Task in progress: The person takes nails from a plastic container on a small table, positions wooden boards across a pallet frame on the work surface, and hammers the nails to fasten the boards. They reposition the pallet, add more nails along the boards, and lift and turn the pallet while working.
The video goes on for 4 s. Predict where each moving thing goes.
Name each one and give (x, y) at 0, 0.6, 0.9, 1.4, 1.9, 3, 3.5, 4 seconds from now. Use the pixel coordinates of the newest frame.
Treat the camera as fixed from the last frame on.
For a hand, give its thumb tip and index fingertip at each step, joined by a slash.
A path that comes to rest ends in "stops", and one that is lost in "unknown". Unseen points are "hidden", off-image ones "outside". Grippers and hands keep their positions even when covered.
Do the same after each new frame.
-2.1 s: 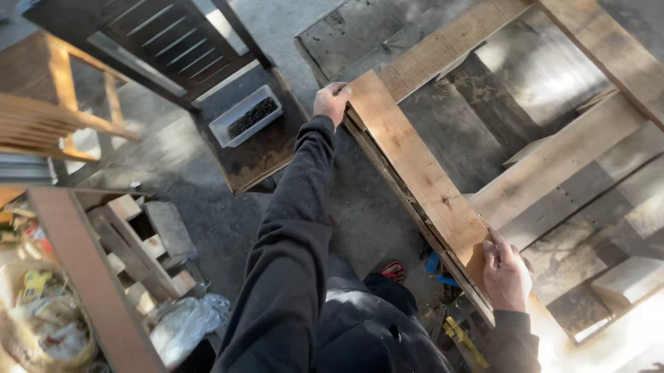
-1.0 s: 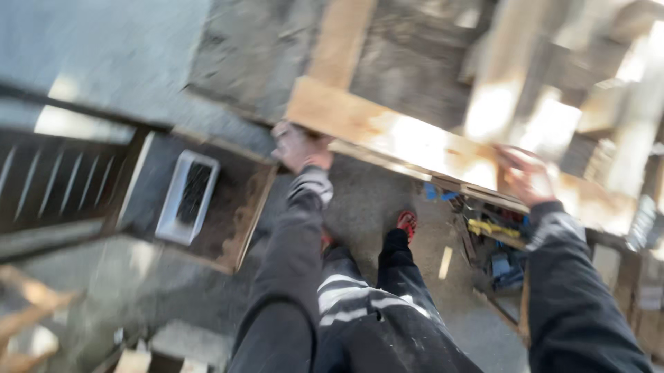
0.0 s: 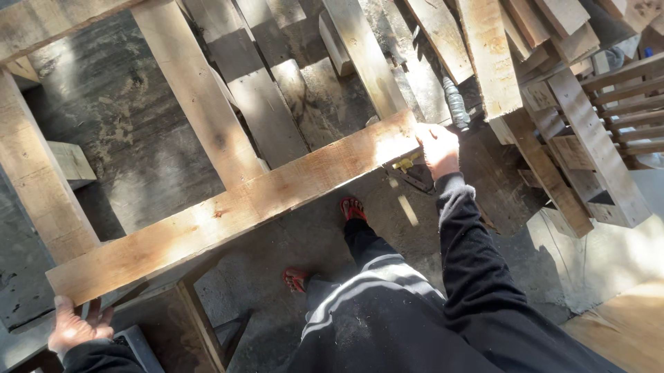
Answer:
long light wooden board: (249, 202) (248, 201) (252, 182) (264, 140) (264, 140) (182, 196) (41, 294) hidden
left hand: (54, 293)/(63, 292) (61, 295)/(70, 292) (60, 277)/(76, 272) (270, 334)/(277, 339) (206, 367)/(207, 367) (108, 261)/(116, 260) (92, 330)/(101, 318) outside
right hand: (419, 131)/(417, 128) (418, 131)/(414, 128) (422, 126)/(421, 115) (361, 250)/(360, 245) (217, 252)/(212, 248) (113, 257)/(111, 237) (61, 370)/(66, 364) (101, 371)/outside

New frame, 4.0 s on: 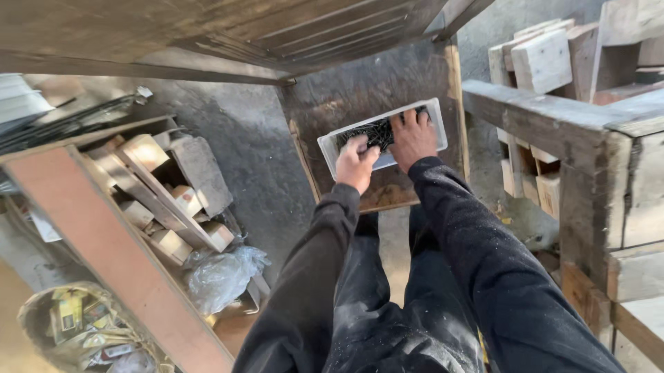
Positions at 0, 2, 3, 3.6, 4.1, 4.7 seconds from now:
handful of dark nails: hidden hidden (356, 156) (353, 153) (359, 149) (353, 142)
left hand: (383, 138)/(370, 124) (342, 115)/(322, 108) (321, 120)/(340, 121) (313, 133)/(332, 126) (338, 123)/(352, 113) (330, 115)/(344, 121)
right hand: (388, 139)/(382, 108) (347, 143)/(340, 125) (362, 162)/(351, 144) (360, 155)/(364, 148) (387, 143)/(386, 118) (372, 148)/(369, 132)

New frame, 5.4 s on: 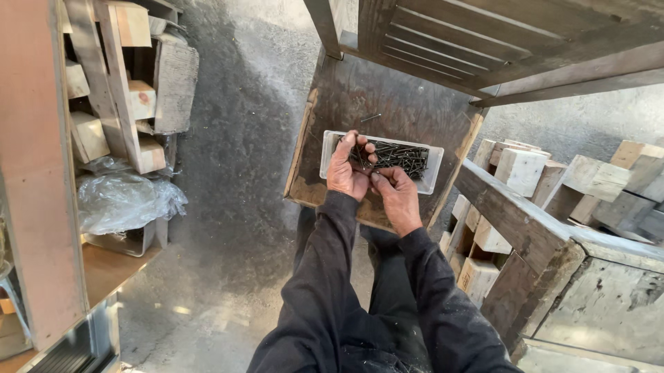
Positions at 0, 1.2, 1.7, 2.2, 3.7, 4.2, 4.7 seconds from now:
handful of dark nails: (362, 160) (374, 197) (355, 164) (369, 155) outside outside outside
left hand: (348, 123)/(356, 119) (365, 160)/(378, 183) (359, 130)/(370, 145) (380, 119)/(383, 136) outside outside outside
right hand: (370, 164)/(369, 162) (384, 203)/(393, 189) (362, 122)/(362, 112) (372, 111)/(374, 107) outside outside outside

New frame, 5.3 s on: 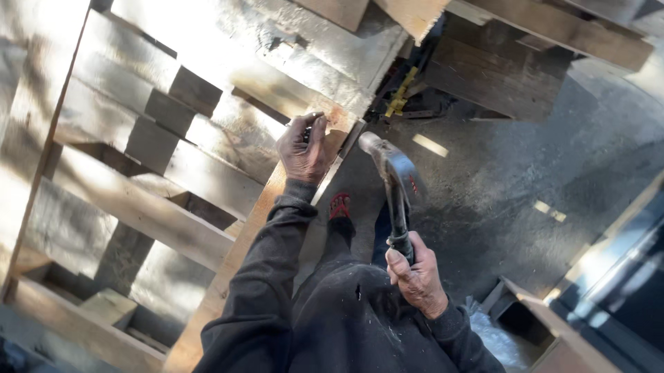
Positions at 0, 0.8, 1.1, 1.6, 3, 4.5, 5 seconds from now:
long light wooden board: (234, 264) (229, 270) (230, 277) (233, 277) (241, 263) stops
claw hammer with wrapped grip: (397, 207) (396, 163) (420, 183) (438, 180) (410, 149) (407, 143) (416, 111)
left hand: (322, 119)/(321, 117) (344, 122)/(345, 114) (350, 118)/(349, 111) (341, 122)/(337, 106) (336, 161)/(280, 133) (289, 120)/(283, 114) (283, 116)/(271, 109)
right hand: (391, 252)/(390, 247) (407, 203)/(411, 209) (412, 221)/(413, 215) (439, 228)/(430, 225) (436, 185)/(434, 203) (437, 174)/(438, 177) (475, 150)/(456, 164)

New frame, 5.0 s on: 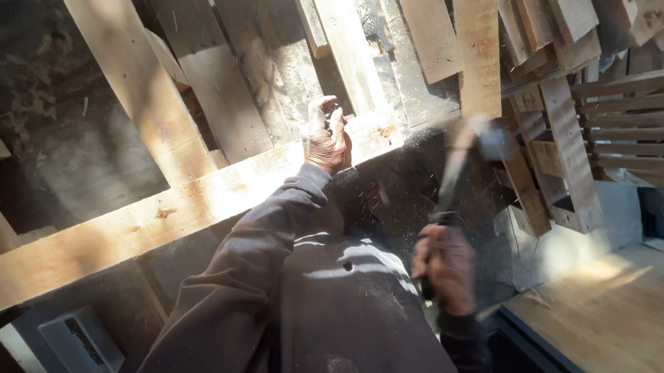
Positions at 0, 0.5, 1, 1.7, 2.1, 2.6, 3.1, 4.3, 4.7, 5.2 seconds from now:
long light wooden board: (192, 205) (192, 200) (239, 158) (215, 159) (213, 162) (181, 189) (172, 194) (137, 195) (110, 200) (135, 198)
claw hammer with wrapped grip: (448, 192) (438, 186) (329, 196) (183, 210) (152, 229) (77, 259) outside (46, 226) (42, 223) (46, 227)
handful of dark nails: hidden hidden hidden outside outside (1, 236) outside (26, 270) (11, 277) (16, 276)
left hand: (335, 112)/(332, 100) (344, 108)/(342, 105) (317, 73)/(317, 77) outside outside outside outside (18, 254)/(17, 249) outside/(6, 259) (8, 263)/(15, 257)
right hand: (462, 243)/(437, 242) (427, 227)/(420, 231) (410, 171)/(406, 178) (211, 239)/(226, 237) (169, 260)/(187, 257) (92, 304)/(118, 296) (3, 331)/(30, 304) (57, 211)/(52, 249) stops

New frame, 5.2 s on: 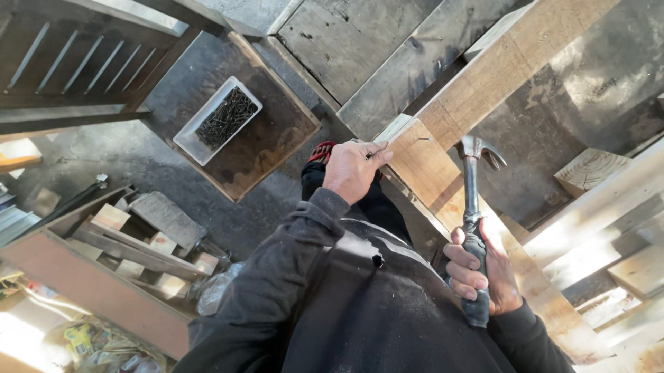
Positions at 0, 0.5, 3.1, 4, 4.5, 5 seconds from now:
long light wooden board: (516, 267) (512, 264) (499, 278) (518, 271) (506, 262) (506, 262)
claw hammer with wrapped grip: (472, 212) (470, 214) (581, 364) (453, 250) (449, 248) (436, 237)
handful of dark nails: (369, 155) (360, 158) hidden hidden (351, 153) hidden
left hand: (392, 156)/(384, 144) (386, 158)/(381, 149) (369, 96)/(351, 96) (395, 88)/(380, 87) (370, 143)/(376, 142) (391, 150)/(388, 153)
right hand: (487, 219)/(464, 240) (486, 223)/(465, 242) (542, 361)/(532, 364) (434, 278)/(426, 279) (427, 268)/(420, 277) (417, 256)/(416, 262)

